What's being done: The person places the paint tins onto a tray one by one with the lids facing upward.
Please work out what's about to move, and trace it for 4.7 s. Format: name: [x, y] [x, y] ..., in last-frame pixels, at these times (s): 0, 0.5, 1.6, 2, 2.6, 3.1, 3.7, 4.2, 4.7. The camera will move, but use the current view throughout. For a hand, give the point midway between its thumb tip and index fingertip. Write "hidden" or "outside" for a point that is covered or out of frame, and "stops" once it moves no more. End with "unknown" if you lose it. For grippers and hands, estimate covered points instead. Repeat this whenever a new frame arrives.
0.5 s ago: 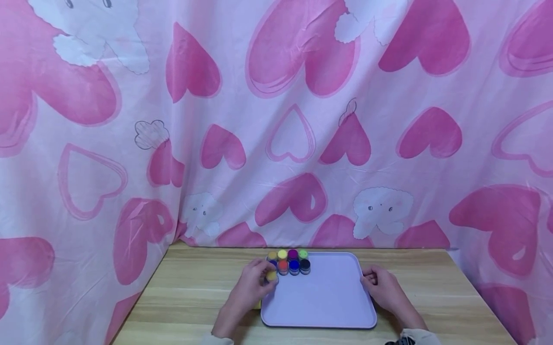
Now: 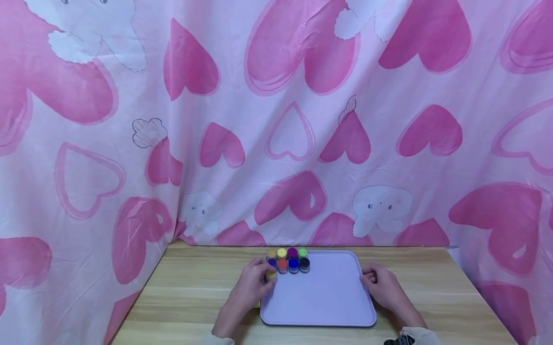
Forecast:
yellow paint tin: [257, 304] [257, 304] [257, 304] [254, 302] [253, 296] [253, 291] [270, 272] [281, 276] hidden
left hand: [275, 279] [272, 279] [251, 296] [253, 302] [251, 298] [255, 291] [275, 275] [287, 281] unknown

